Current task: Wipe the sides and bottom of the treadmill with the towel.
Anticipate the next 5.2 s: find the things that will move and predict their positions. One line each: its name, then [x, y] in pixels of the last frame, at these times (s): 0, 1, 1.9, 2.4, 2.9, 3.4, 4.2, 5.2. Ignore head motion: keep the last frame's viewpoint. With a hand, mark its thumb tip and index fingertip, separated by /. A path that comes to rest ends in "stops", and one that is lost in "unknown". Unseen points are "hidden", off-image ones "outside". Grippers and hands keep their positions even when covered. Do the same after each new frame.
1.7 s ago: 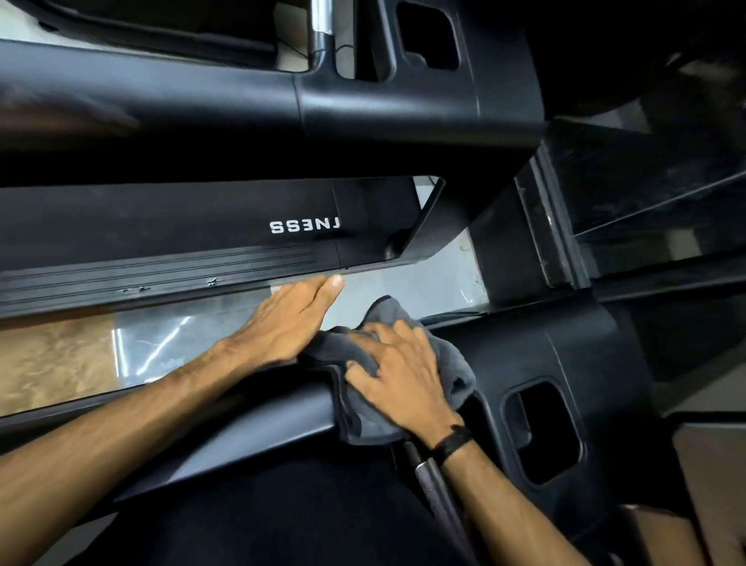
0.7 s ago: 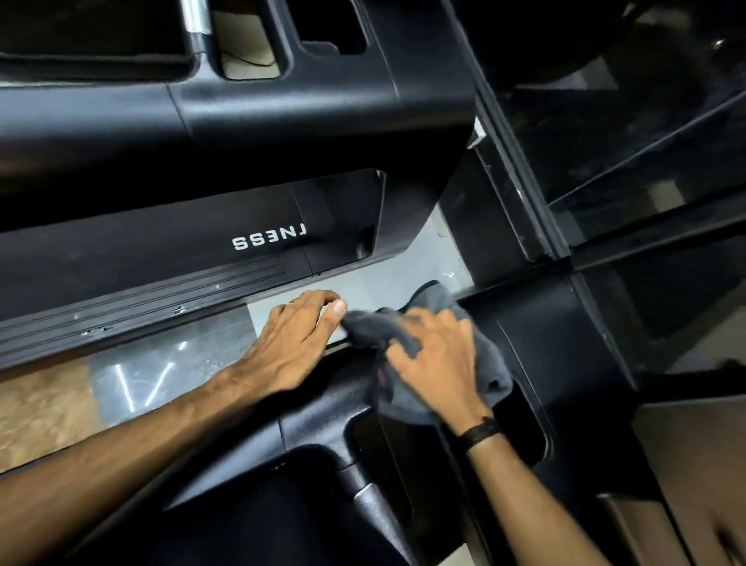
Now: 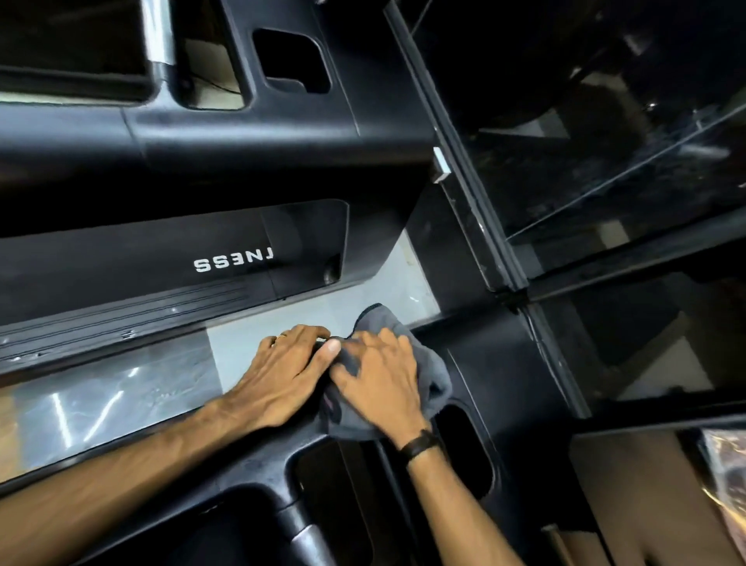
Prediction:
gray and pink towel: [385, 373] [394, 372] [333, 393] [504, 344] [506, 364] [530, 394] [468, 533] [456, 347]
left hand: [337, 343]/[337, 336] [352, 365]/[349, 316] [314, 332]/[316, 284] [348, 364]/[347, 309] [404, 382]/[389, 323] [402, 369]/[383, 321] [396, 357]/[377, 312] [368, 328]/[362, 293]
right hand: [341, 366]/[344, 355] [361, 362]/[361, 349] [287, 389]/[294, 391] [485, 325]/[492, 317] [489, 340]/[505, 327] [538, 387]/[562, 381] [439, 505]/[493, 473] [428, 317]/[443, 319]

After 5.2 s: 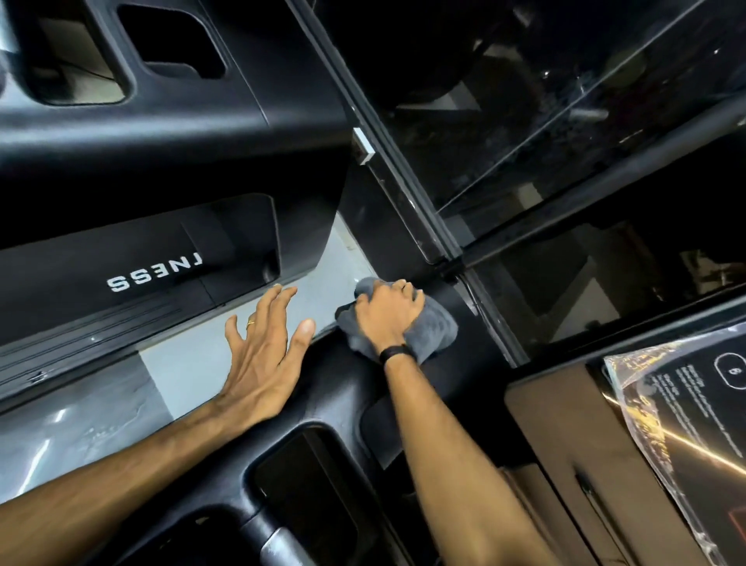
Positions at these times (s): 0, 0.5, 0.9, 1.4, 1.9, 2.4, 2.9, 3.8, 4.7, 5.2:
gray and pink towel: [396, 322] [343, 378] [436, 328] [380, 371] [269, 393] [346, 363] [315, 393] [401, 413] [395, 447] [402, 369]
left hand: [302, 321]/[293, 286] [276, 301]/[275, 266] [277, 310]/[274, 274] [250, 303]/[254, 274] [225, 322]/[228, 325] [238, 319]/[245, 328] [235, 322]/[242, 345] [280, 333]/[285, 342] [275, 358]/[287, 369] [221, 325]/[247, 335]
right hand: [366, 299]/[380, 298] [295, 382]/[291, 339] [418, 306]/[443, 302] [366, 343]/[380, 330] [211, 379]/[242, 368] [319, 343]/[329, 338] [272, 364]/[291, 352] [371, 415]/[393, 392] [366, 403]/[373, 447] [342, 371]/[361, 367]

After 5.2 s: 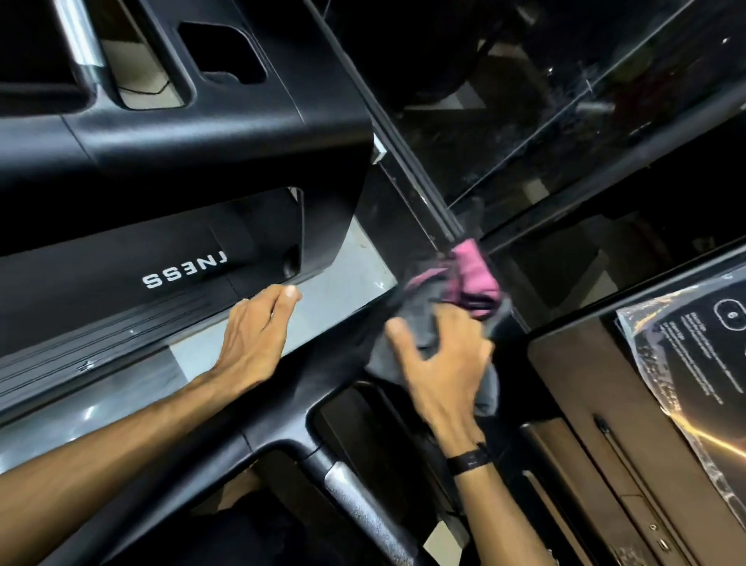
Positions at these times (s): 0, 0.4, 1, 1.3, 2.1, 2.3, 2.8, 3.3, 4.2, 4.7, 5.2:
gray and pink towel: [441, 324] [416, 318] [410, 302] [278, 379] [422, 309] [406, 325] [449, 280] [373, 304] [250, 399] [149, 466] outside
left hand: [290, 287]/[303, 302] [269, 292]/[275, 305] [246, 283]/[255, 296] [234, 281]/[244, 296] [278, 292]/[284, 306] [324, 287]/[327, 300] [347, 274]/[340, 269] [283, 274]/[275, 265] [130, 351]/[130, 346] outside/[11, 474] outside
right hand: [392, 323]/[402, 328] [380, 298]/[399, 284] [376, 294]/[387, 299] [218, 379]/[250, 384] [393, 295]/[410, 274] [380, 314]/[400, 287] [422, 264]/[438, 261] [333, 304]/[354, 301] [176, 402]/[216, 410] [19, 494]/[77, 470] outside

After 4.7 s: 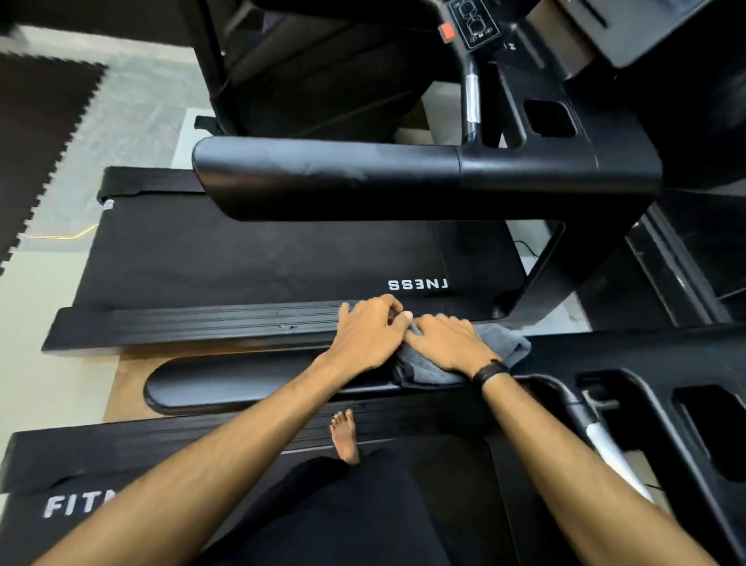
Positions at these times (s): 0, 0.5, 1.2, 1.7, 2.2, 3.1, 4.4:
gray and pink towel: [457, 352] [385, 359] [288, 375] [201, 388] [168, 383] [181, 404] [243, 425]
left hand: [407, 310]/[404, 315] [302, 350]/[286, 314] [173, 332]/[175, 301] [47, 339]/[108, 312] [60, 348]/[110, 335] [128, 360]/[189, 341] [334, 395]/[372, 365]
right hand: [402, 328]/[413, 338] [337, 339]/[360, 355] [238, 345]/[264, 364] [142, 348]/[181, 356] [129, 365]/[174, 355] [159, 380]/[189, 431] [259, 437]/[302, 413]

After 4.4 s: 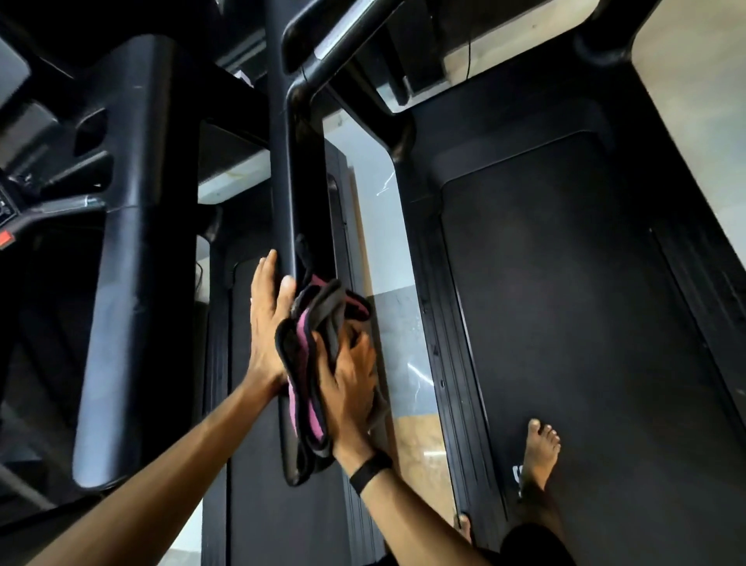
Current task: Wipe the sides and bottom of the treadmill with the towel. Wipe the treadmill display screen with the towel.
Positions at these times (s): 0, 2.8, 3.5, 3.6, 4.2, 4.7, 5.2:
gray and pink towel: [326, 368] [300, 168] [314, 170] [323, 161] [325, 184] [308, 149] outside
left hand: [289, 278]/[270, 250] [260, 155]/[253, 147] [258, 135]/[259, 115] [257, 140]/[250, 113] [260, 136]/[250, 105] [250, 133]/[235, 115] [251, 121]/[236, 107]
right hand: [314, 340]/[331, 317] [281, 157]/[298, 128] [293, 140]/[316, 125] [302, 124]/[315, 132] [308, 158]/[319, 173] [279, 123]/[293, 108] outside

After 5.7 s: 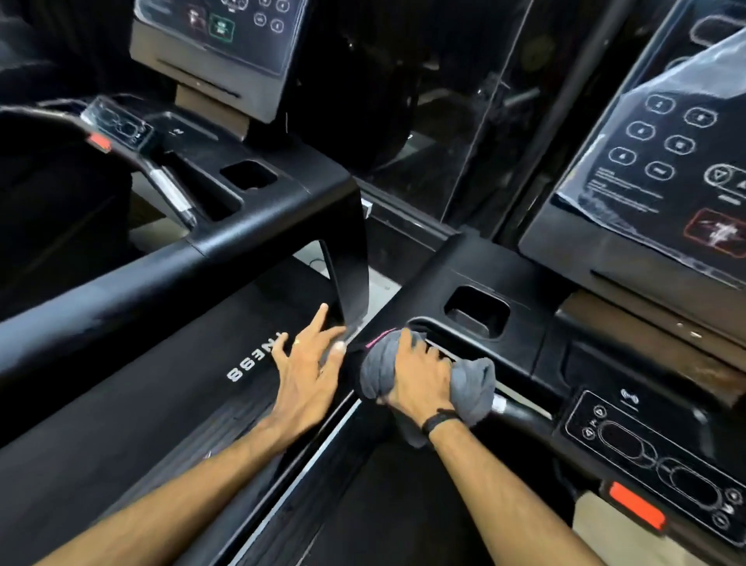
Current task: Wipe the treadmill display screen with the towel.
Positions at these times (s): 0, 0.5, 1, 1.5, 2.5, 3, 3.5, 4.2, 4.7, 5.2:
gray and pink towel: [425, 383] [446, 403] [463, 397] [469, 399] [493, 412] [454, 388] [435, 391] [356, 360] [311, 415] [278, 464]
left hand: [341, 345]/[348, 332] [411, 347]/[401, 327] [419, 365]/[413, 328] [405, 347]/[394, 316] [393, 333]/[379, 308] [398, 332]/[382, 307] [398, 329]/[378, 309] [213, 365]/[227, 346] [118, 471]/[153, 445] outside/[77, 517]
right hand: [386, 391]/[409, 337] [393, 378]/[404, 363] [411, 400]/[416, 379] [450, 412]/[452, 387] [458, 409]/[461, 383] [395, 383]/[405, 357] [378, 381]/[406, 367] [310, 366]/[342, 365] [258, 434]/[291, 427] [203, 493]/[252, 481]

